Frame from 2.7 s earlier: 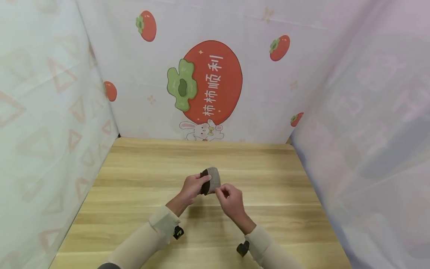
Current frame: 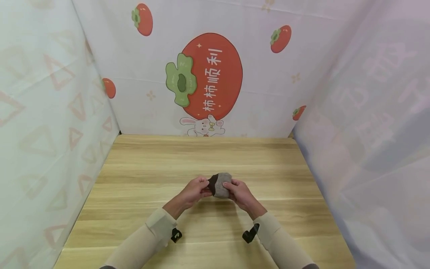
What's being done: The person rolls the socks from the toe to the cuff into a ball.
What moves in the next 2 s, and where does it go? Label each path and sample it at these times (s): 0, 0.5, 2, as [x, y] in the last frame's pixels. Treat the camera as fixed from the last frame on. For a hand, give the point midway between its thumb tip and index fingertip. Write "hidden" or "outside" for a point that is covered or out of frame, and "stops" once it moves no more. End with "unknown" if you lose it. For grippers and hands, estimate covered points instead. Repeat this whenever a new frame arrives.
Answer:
gray and dark brown socks: [220, 185] [215, 190] [213, 195]
left hand: [208, 185] [205, 191] [203, 195]
right hand: [223, 184] [220, 187] [217, 194]

